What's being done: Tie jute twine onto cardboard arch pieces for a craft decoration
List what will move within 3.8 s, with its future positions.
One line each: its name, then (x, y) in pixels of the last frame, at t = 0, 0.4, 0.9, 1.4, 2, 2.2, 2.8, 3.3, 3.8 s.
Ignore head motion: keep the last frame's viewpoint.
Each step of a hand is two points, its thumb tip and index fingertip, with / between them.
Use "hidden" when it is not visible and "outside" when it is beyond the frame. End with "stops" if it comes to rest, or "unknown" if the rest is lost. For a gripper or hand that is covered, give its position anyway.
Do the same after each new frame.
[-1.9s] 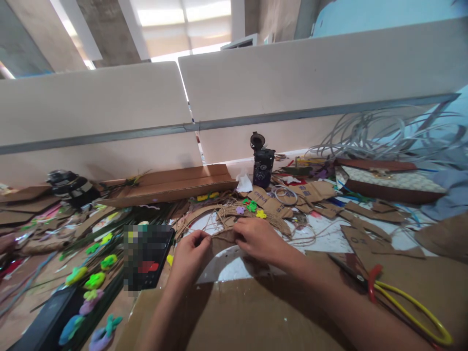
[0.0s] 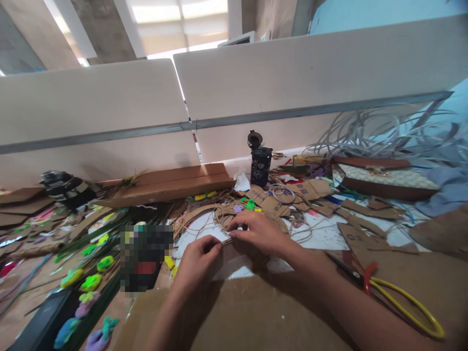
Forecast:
curved cardboard arch piece: (230, 256) (229, 259) (228, 258) (229, 261) (222, 266) (224, 264) (221, 260) (219, 256) (220, 256)
left hand: (223, 245)/(224, 252) (223, 246)/(224, 253) (224, 247)/(226, 253) (226, 248)/(227, 255) (228, 247)/(227, 254) (226, 246)/(225, 253) (222, 244)/(227, 242) stops
right hand: (232, 233)/(226, 235) (231, 240)/(227, 242) (233, 237)/(228, 238) (232, 240)/(226, 241) (232, 241)/(228, 242) (232, 237)/(226, 236) (233, 235)/(235, 239) (236, 233)/(237, 237) (238, 230)/(237, 233)

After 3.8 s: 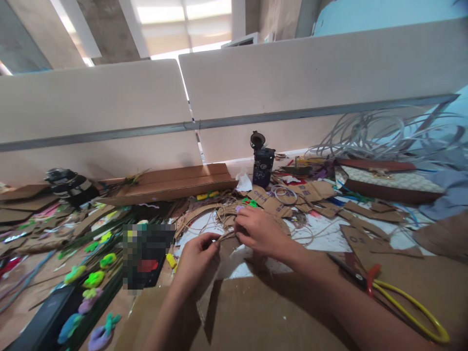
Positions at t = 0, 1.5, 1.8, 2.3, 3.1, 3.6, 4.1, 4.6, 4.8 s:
curved cardboard arch piece: (222, 255) (222, 265) (222, 267) (222, 272) (221, 273) (216, 263) stops
left hand: (221, 242)/(226, 241) (226, 247)/(229, 251) (225, 246)/(227, 251) (229, 247)/(231, 252) (229, 246)/(232, 249) (218, 237)/(219, 243) stops
right hand: (240, 229)/(239, 233) (234, 234)/(229, 236) (236, 238)/(232, 238) (238, 241)/(231, 242) (239, 242)/(230, 241) (240, 235)/(235, 217) (243, 228)/(238, 227) (243, 220)/(240, 223) (243, 225)/(239, 227)

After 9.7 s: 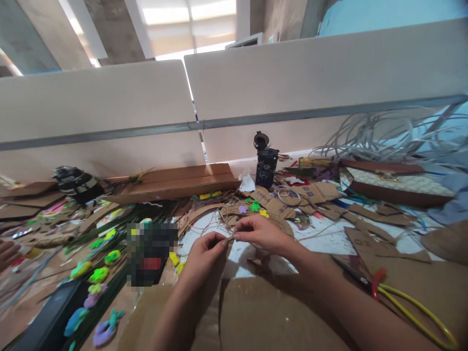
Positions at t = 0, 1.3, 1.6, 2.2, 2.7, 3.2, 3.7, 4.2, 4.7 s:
curved cardboard arch piece: (217, 275) (236, 291) (245, 292) (247, 287) (246, 283) (245, 282) (253, 284) (253, 286) (244, 294)
strand of jute twine: (231, 238) (249, 252) (258, 252) (260, 251) (254, 251) (254, 250) (274, 235) (269, 244) (264, 244)
left hand: (229, 241)/(229, 245) (246, 257)/(248, 262) (257, 263)/(253, 268) (251, 252)/(248, 259) (234, 239)/(232, 255) (242, 247)/(231, 246) (275, 243)/(267, 246) (270, 246)/(267, 252) (262, 246)/(255, 249)
right hand: (234, 237)/(235, 240) (249, 249)/(257, 254) (268, 245)/(273, 247) (272, 244)/(274, 247) (274, 240)/(278, 245) (274, 240)/(277, 243) (280, 232)/(278, 243) (273, 245)/(275, 251) (306, 233)/(297, 233)

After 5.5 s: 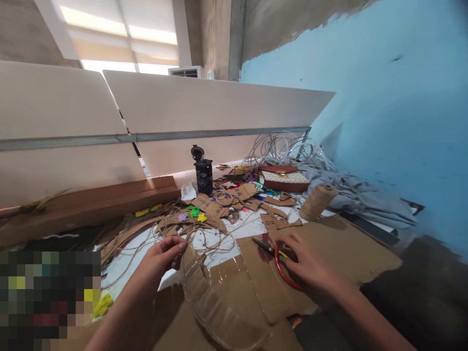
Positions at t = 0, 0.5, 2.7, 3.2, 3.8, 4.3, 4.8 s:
curved cardboard arch piece: (206, 307) (207, 309) (216, 302) (195, 310) (185, 308) (183, 307) (183, 218)
scissors with red and yellow handles: (279, 256) (284, 249) (223, 268) (248, 248) (250, 246) (253, 243) (253, 243)
strand of jute twine: (188, 243) (191, 243) (200, 249) (196, 244) (198, 249) (197, 252) (182, 208)
left hand: (190, 242)/(185, 247) (195, 247)/(189, 250) (202, 255)/(195, 255) (197, 248)/(194, 251) (199, 251)/(194, 250) (200, 252)/(195, 249) (165, 233)/(171, 238)
right hand: (290, 259)/(276, 246) (281, 258)/(270, 239) (208, 268)/(209, 274) (253, 251)/(244, 246) (195, 246)/(207, 250) (197, 244)/(205, 257) (212, 199)/(217, 206)

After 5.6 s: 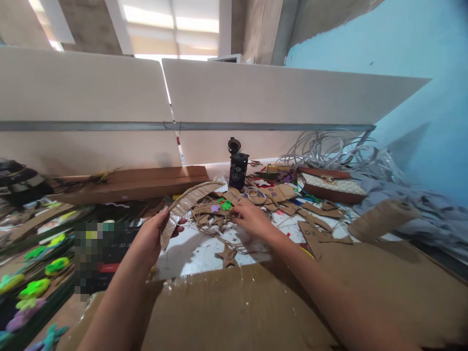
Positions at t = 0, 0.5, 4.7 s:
curved cardboard arch piece: (187, 199) (188, 200) (214, 203)
scissors with red and yellow handles: (300, 245) (292, 248) (345, 264)
strand of jute twine: (186, 192) (186, 194) (214, 195)
left hand: (170, 213)/(178, 214) (173, 211)/(180, 211) (184, 213)/(188, 216)
right hand: (235, 219)/(229, 218) (305, 259)/(288, 249) (255, 204)/(257, 204)

